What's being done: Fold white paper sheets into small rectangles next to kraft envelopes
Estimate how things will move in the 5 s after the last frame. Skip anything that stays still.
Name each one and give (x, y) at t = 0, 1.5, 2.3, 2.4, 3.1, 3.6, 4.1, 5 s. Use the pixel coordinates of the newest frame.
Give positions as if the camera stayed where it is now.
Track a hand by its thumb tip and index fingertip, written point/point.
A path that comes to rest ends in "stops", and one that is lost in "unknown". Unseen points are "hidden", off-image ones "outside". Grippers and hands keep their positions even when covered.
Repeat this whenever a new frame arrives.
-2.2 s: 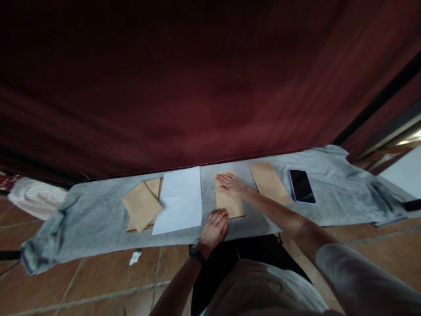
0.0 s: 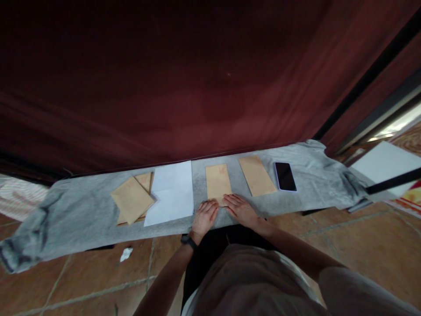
left hand: (218, 210)/(220, 206) (229, 219)/(229, 206) (228, 215)/(227, 203) (228, 213)/(227, 201) (231, 181)/(227, 173) (230, 188)/(228, 179) (226, 217)/(225, 202) unknown
right hand: (227, 210)/(222, 202) (232, 218)/(227, 206) (232, 217)/(227, 206) (231, 217)/(227, 206) (231, 217)/(226, 206) (230, 217)/(226, 206) (230, 218)/(226, 208) (230, 214)/(225, 207)

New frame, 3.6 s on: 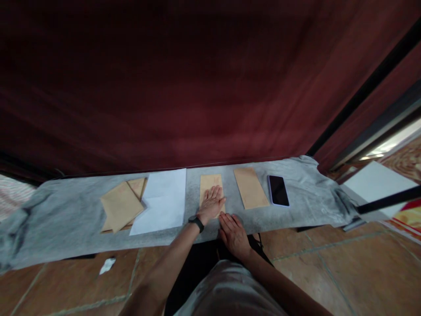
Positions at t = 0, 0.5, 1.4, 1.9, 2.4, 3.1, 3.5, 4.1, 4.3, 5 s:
kraft envelope: (212, 195) (212, 195) (212, 195) (221, 190) (219, 196) stops
left hand: (224, 199)/(222, 190) (217, 229)/(217, 213) unknown
right hand: (221, 231)/(218, 218) (221, 231)/(217, 220) (221, 227)/(216, 219) (224, 211)/(223, 213) unknown

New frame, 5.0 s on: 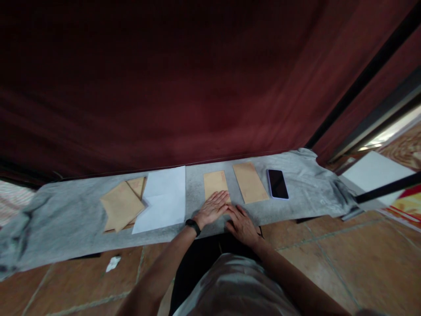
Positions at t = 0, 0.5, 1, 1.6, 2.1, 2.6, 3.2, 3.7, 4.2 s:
left hand: (227, 207)/(230, 197) (228, 224)/(230, 208) (224, 235)/(225, 215) (219, 236)/(219, 217) (221, 234)/(221, 217) (226, 219)/(228, 205) (230, 217)/(230, 202) (226, 231)/(226, 212) (224, 230)/(224, 214)

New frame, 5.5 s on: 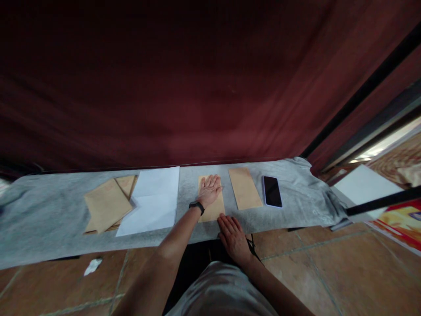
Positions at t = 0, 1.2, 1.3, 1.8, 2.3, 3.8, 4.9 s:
left hand: (221, 188)/(221, 178) (223, 212)/(224, 199) (223, 216)/(224, 202) (217, 239)/(219, 219) (213, 241)/(215, 222) (209, 234)/(215, 220) (209, 234)/(214, 220)

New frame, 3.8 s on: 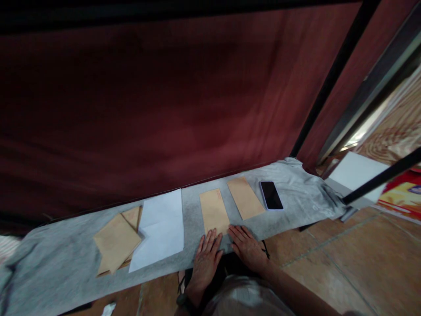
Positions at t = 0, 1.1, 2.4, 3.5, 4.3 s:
left hand: (219, 251)/(222, 235) (219, 250)/(221, 235) (224, 221)/(224, 209) (225, 252)/(226, 234) (224, 212)/(221, 201)

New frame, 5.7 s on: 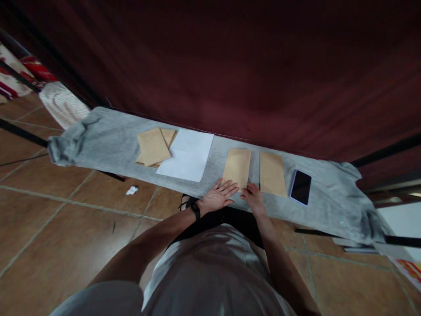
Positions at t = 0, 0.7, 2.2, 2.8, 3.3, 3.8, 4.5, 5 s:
kraft envelope: (237, 169) (242, 169) (273, 169) (274, 173) stops
left hand: (232, 202)/(240, 190) (229, 180)/(224, 169) (256, 184)/(251, 180) (238, 190)/(236, 190) (235, 191)/(234, 192) (216, 183)/(216, 178) (201, 188)/(199, 179) (199, 188)/(206, 186)
right hand: (242, 189)/(244, 185) (246, 189)/(248, 188) (276, 186)/(271, 192) (276, 187)/(276, 192) (277, 190)/(274, 193) (276, 192)/(271, 197) (273, 196)/(268, 199) (273, 197)/(268, 199)

